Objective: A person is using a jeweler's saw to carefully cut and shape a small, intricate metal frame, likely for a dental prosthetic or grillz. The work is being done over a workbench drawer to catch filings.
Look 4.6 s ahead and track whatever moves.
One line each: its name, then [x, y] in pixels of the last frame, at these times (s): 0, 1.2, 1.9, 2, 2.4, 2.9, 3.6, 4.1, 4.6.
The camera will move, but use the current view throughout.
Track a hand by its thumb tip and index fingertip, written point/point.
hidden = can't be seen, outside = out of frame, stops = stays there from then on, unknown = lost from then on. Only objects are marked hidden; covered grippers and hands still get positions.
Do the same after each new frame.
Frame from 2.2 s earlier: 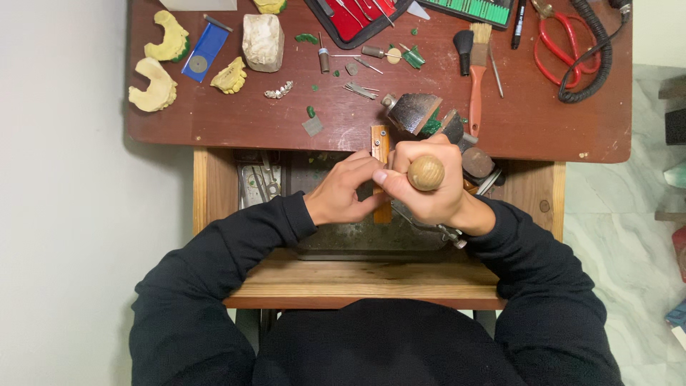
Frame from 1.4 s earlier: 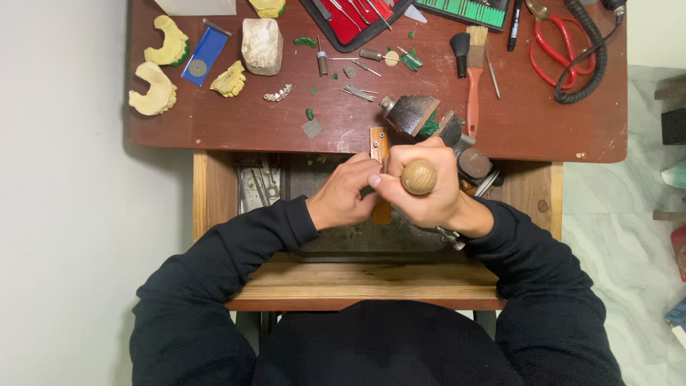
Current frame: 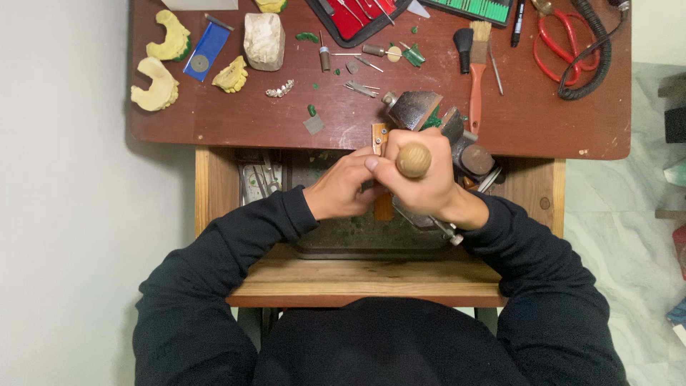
jeweler's saw with wooden handle: [415, 169] [419, 162] [424, 156] [429, 168] [418, 163] [416, 165] [411, 162] [422, 167] [431, 172]

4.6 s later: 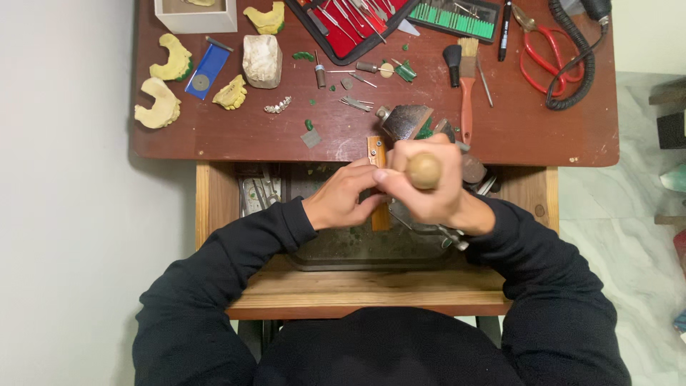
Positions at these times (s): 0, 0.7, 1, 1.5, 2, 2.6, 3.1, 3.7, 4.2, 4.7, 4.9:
jeweler's saw with wooden handle: [424, 179] [414, 178] [440, 173] [453, 169] [444, 169] [412, 176] [418, 185] [415, 192] [396, 203] [415, 192] [422, 194]
left hand: [391, 202]/[387, 198] [389, 201]/[388, 197] [389, 201]/[386, 197] [389, 202]/[386, 198] [387, 202]/[386, 197] [384, 199]/[384, 194] [385, 202]/[380, 194] [386, 198]/[375, 197] [381, 206]/[366, 202] [389, 204]/[375, 197] [389, 200]/[381, 195]
right hand: [381, 170]/[407, 193] [378, 168]/[401, 191] [384, 164]/[413, 188] [387, 163]/[416, 188] [383, 164]/[410, 188] [374, 169]/[399, 189] [375, 177]/[404, 198] [372, 182]/[400, 205] [353, 191]/[385, 209] [371, 180]/[402, 202] [374, 184]/[406, 203]

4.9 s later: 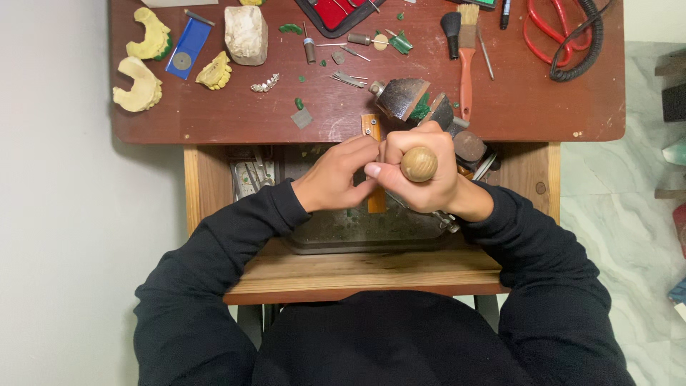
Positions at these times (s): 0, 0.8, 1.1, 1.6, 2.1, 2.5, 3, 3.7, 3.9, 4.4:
left hand: [385, 180]/[376, 175] [386, 172]/[385, 166] [390, 170]/[387, 162] [383, 191]/[384, 181] [384, 192]/[384, 186] [384, 190]/[372, 189] [384, 191]/[378, 192] [383, 194]/[382, 192] [383, 190]/[380, 190] [386, 190]/[387, 184]
right hand: [368, 163]/[402, 183] [370, 164]/[404, 182] [370, 163]/[404, 180] [369, 165]/[404, 184] [369, 161]/[401, 181] [361, 176]/[394, 192] [368, 171]/[402, 187] [366, 174]/[403, 191] [367, 177]/[401, 190] [373, 168]/[407, 186]

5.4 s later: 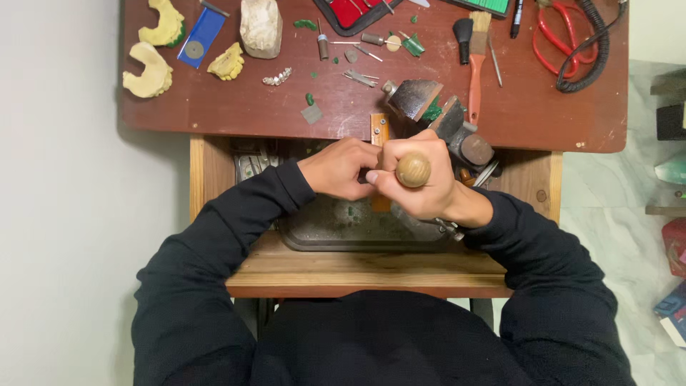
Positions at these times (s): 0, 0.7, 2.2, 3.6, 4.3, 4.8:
jeweler's saw with wooden handle: [414, 177] [411, 163] [401, 161] [405, 155] stops
right hand: [371, 174]/[402, 192] [370, 163]/[402, 180] [362, 162]/[389, 177] [365, 161]/[395, 174] [370, 158]/[398, 172] [370, 158]/[398, 173]

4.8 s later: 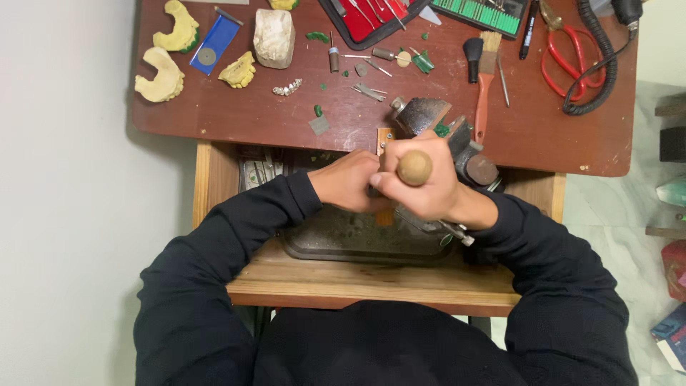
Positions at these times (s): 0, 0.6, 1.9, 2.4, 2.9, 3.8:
jeweler's saw with wooden handle: [415, 176] [453, 173] [590, 215] [531, 208] [532, 218] outside
silver dental casting with sprues: hidden [388, 191] [480, 197] [456, 222] [461, 245] [454, 228]
left hand: [389, 207]/[386, 196] [395, 211]/[391, 200] [433, 239]/[458, 241] [442, 229]/[445, 210] [447, 251]/[448, 230] [427, 265]/[427, 258]
right hand: [376, 178]/[403, 194] [386, 174]/[418, 194] outside [617, 75]/[601, 110] [616, 88]/[606, 120] outside

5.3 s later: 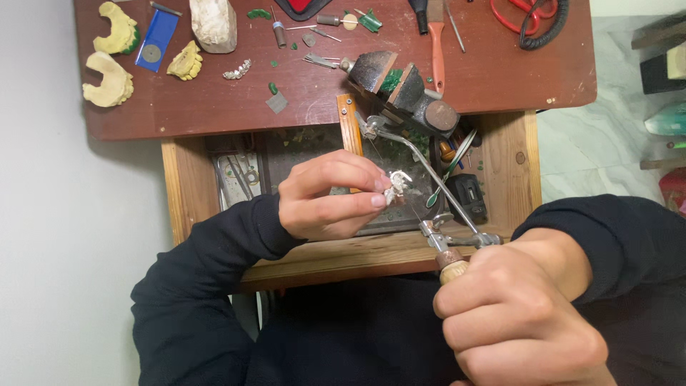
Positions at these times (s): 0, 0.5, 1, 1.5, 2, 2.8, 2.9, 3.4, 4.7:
jeweler's saw with wooden handle: [445, 231] [443, 255] [444, 262] [445, 279] [432, 239] [529, 179] [466, 168] [478, 184] [493, 229]
silver dental casting with sprues: [397, 187] [411, 219] [409, 235] [411, 244] [412, 192] [377, 138] [374, 144] [393, 182] [393, 214]
left hand: [389, 206]/[382, 207] [368, 263]/[374, 261] [363, 281]/[370, 282] [360, 291]/[365, 296] [384, 197]/[395, 193] [364, 146]/[374, 147] [362, 151]/[368, 159] [379, 206]/[370, 156] [386, 218]/[388, 199]
right hand: [456, 368]/[521, 347] [387, 285]/[391, 267] [390, 230]/[398, 220] [378, 219]/[397, 203] [442, 379]/[508, 364] [444, 160]/[492, 183] [389, 171]/[397, 144] [394, 191]/[390, 169] [396, 224]/[407, 205]

